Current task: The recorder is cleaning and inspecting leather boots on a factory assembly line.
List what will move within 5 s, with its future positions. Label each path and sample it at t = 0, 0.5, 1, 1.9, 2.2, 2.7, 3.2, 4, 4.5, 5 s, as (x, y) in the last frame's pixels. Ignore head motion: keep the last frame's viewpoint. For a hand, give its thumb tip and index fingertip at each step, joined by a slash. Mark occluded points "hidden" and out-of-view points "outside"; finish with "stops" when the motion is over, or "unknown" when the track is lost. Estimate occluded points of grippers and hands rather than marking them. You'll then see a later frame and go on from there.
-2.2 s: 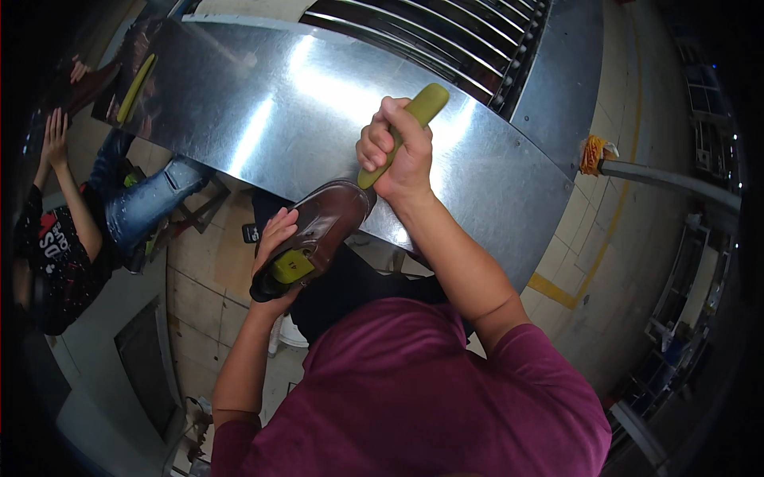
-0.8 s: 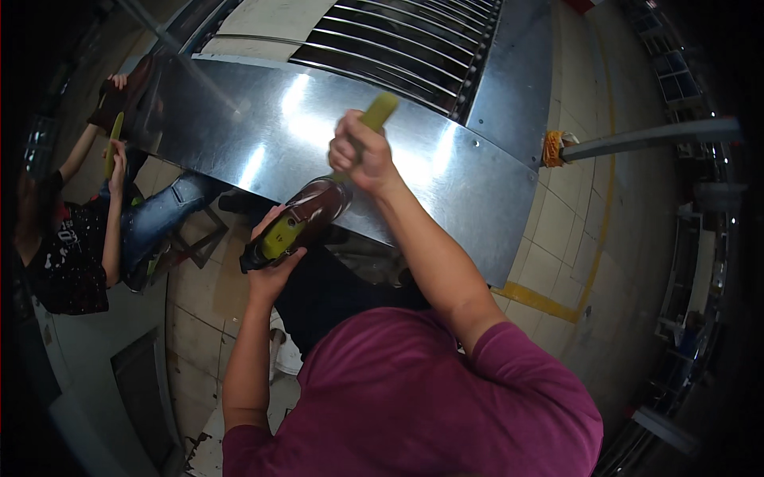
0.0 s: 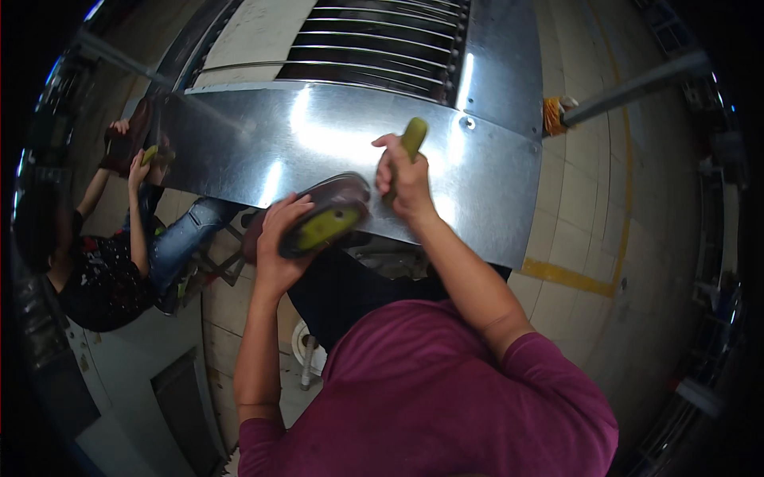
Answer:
brown leather ankle boot: (318, 218) (363, 209) (355, 194) (359, 143) (359, 135) (309, 139) (254, 93) (310, 134) (316, 145) (320, 148)
olive-green flat stick tool: (403, 159) (455, 166) (392, 120) (469, 160) (464, 167) stops
left hand: (322, 247)/(311, 210) (343, 229)/(356, 216) (357, 238)/(366, 212) (371, 166)/(344, 114) (340, 130)/(338, 105) (301, 159)/(289, 140) (244, 130)/(251, 109) (311, 167)/(297, 148) (300, 153)/(302, 151) (304, 153)/(309, 160)
right hand: (391, 137)/(377, 144) (439, 139)/(429, 144) (369, 105)/(369, 111) (445, 163)/(465, 140) (374, 171)/(381, 139) (323, 193)/(335, 132) (252, 143)/(276, 92) (329, 189)/(342, 143) (340, 196)/(356, 151) (342, 194)/(355, 149)

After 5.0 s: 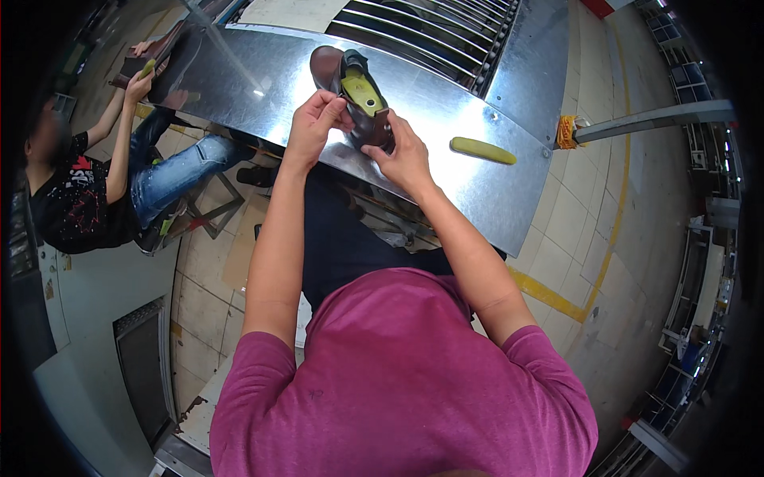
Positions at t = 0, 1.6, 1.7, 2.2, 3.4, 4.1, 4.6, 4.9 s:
brown leather ankle boot: (357, 100) (360, 107) (361, 107) (362, 69) (313, 103) (322, 75) (325, 79) (317, 81)
left hand: (343, 99)/(344, 108) (371, 141)/(375, 109) (370, 141)/(375, 110) (300, 8)/(353, 31) (287, 13)/(314, 39) (337, 95)/(298, 50) (256, 73)/(286, 44) outside/(312, 32)
right hand: (364, 150)/(389, 111) (343, 145)/(364, 110) (342, 148)/(368, 110) (372, 89)/(396, 62) (300, 133)/(326, 74) (345, 8)/(331, 41) (314, 137)/(345, 64) (317, 126)/(335, 66)

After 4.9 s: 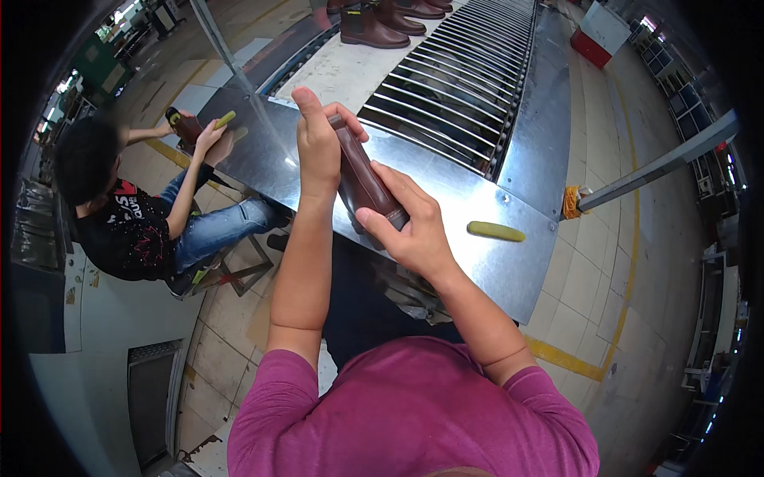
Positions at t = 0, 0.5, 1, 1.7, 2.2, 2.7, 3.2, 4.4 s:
brown leather ankle boot: (364, 179) (370, 174) (365, 173) (342, 181) (351, 184) (369, 189) (370, 193) (361, 180)
left hand: (290, 96)/(357, 133) (311, 105)/(357, 133) (307, 101)/(357, 139) (284, 94)/(337, 126) (282, 97)/(347, 133) (329, 94)/(366, 124) (355, 122)/(367, 126) (334, 180)/(342, 175)
right hand: (363, 216)/(377, 167) (360, 204)/(378, 168) (356, 204)/(374, 167) (343, 245)/(361, 169) (347, 248)/(370, 172) (364, 251)/(388, 178) (363, 251)/(390, 180) (374, 223)/(375, 145)

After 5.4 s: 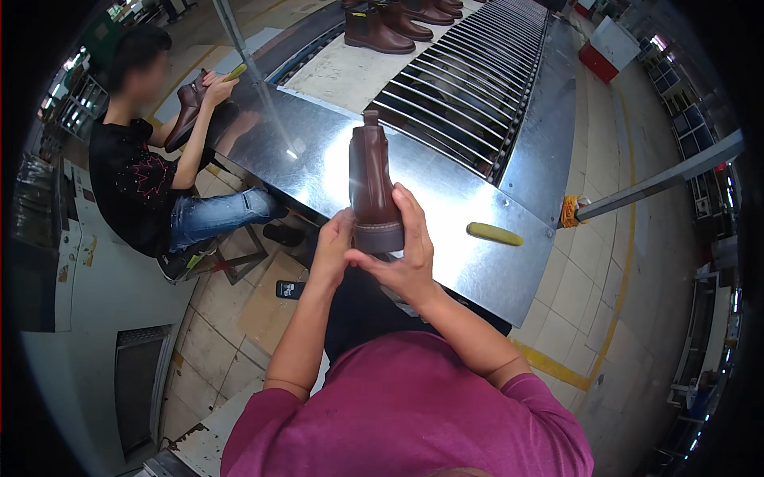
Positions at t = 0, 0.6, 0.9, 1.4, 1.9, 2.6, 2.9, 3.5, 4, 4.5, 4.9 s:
brown leather ankle boot: (372, 185) (365, 184) (370, 181) (377, 182) (359, 168) (373, 179) (403, 198) (398, 195) (399, 196) (372, 191) (369, 198)
left hand: (347, 208)/(362, 216) (342, 214)/(351, 228) (337, 202)/(341, 216) (326, 139)/(331, 163) (293, 86)/(319, 84) (315, 77)/(366, 121) (423, 150)/(410, 169) (405, 205)/(415, 188) (403, 210)/(419, 187) (320, 164)/(341, 166) (329, 179)/(350, 165)
right hand: (348, 253)/(400, 189) (356, 244)/(395, 185) (365, 242)/(396, 182) (374, 240)/(404, 181) (358, 224)/(384, 165) (375, 227)/(395, 168) (398, 210)/(410, 185) (389, 215)/(401, 190) (389, 217)/(402, 192) (383, 227)/(392, 198) (480, 239)/(488, 219)

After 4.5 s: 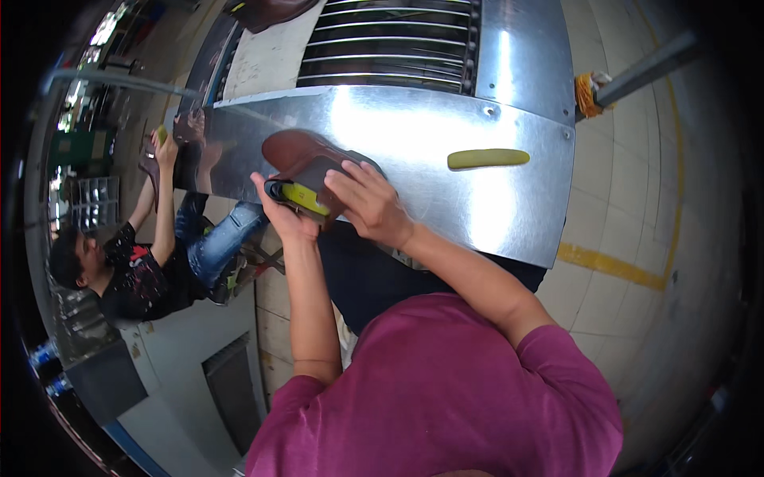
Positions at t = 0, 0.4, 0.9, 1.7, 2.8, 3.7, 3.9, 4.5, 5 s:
brown leather ankle boot: (316, 175) (325, 177) (349, 181) (361, 162) (344, 220) (341, 267) (338, 197) (327, 163) (302, 206)
olive-green flat stick tool: (488, 157) (478, 155) (483, 162) (426, 120) (484, 233) (518, 184) stops
left hand: (254, 179)/(284, 160) (274, 183)/(293, 154) (303, 197)/(312, 164) (360, 270)/(350, 254) (328, 231)/(338, 210) (336, 289)/(319, 246) (342, 227)/(297, 180) (355, 196)/(321, 182) (300, 222)/(295, 215)
right hand: (340, 210)/(331, 180) (469, 172)/(469, 145) (477, 168)/(475, 146) (370, 143)/(400, 111) (476, 237)/(480, 212) (373, 283)/(353, 229) (360, 229)/(360, 190) (394, 166)/(393, 140) (375, 131)/(369, 117)

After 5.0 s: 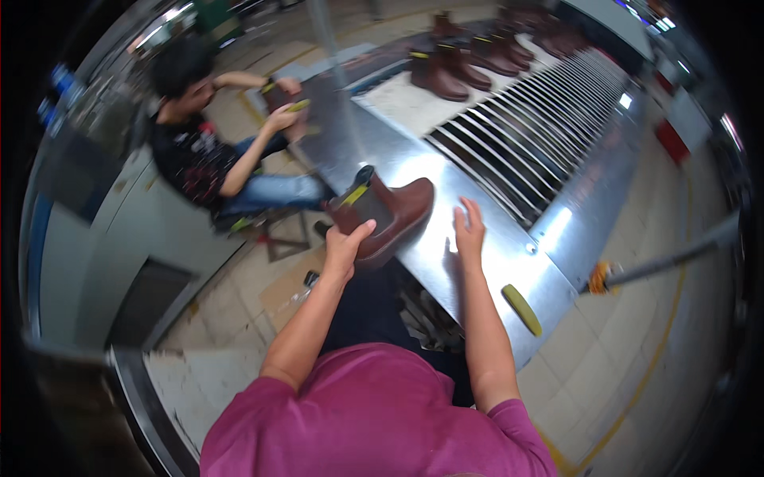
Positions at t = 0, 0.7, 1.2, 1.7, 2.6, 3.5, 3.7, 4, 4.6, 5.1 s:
brown leather ankle boot: (380, 215) (110, 444) (128, 454) (130, 453) (438, 211) (427, 237) (426, 240) (425, 242) (420, 241) (419, 256)
olive-green flat stick tool: (522, 309) (522, 309) (522, 309) (522, 309) (518, 308) (503, 270) (498, 262) (497, 255) (489, 256) (475, 219)
left hand: (371, 223)/(367, 217) (108, 444)/(110, 458) (116, 449)/(117, 463) (128, 455)/(134, 466) (459, 248)/(423, 209) (415, 247)/(422, 203) (415, 253)/(421, 208) (418, 253)/(423, 213) (413, 257)/(413, 220) (411, 275)/(406, 250)
right hand: (457, 212)/(460, 200) (456, 219)/(459, 213) (458, 217)/(461, 211) (456, 227)/(453, 221) (507, 305)/(524, 295) (513, 247)/(507, 248) (511, 240)/(502, 241) (504, 233)/(497, 236) (495, 233)/(488, 235) (464, 197)/(463, 203)

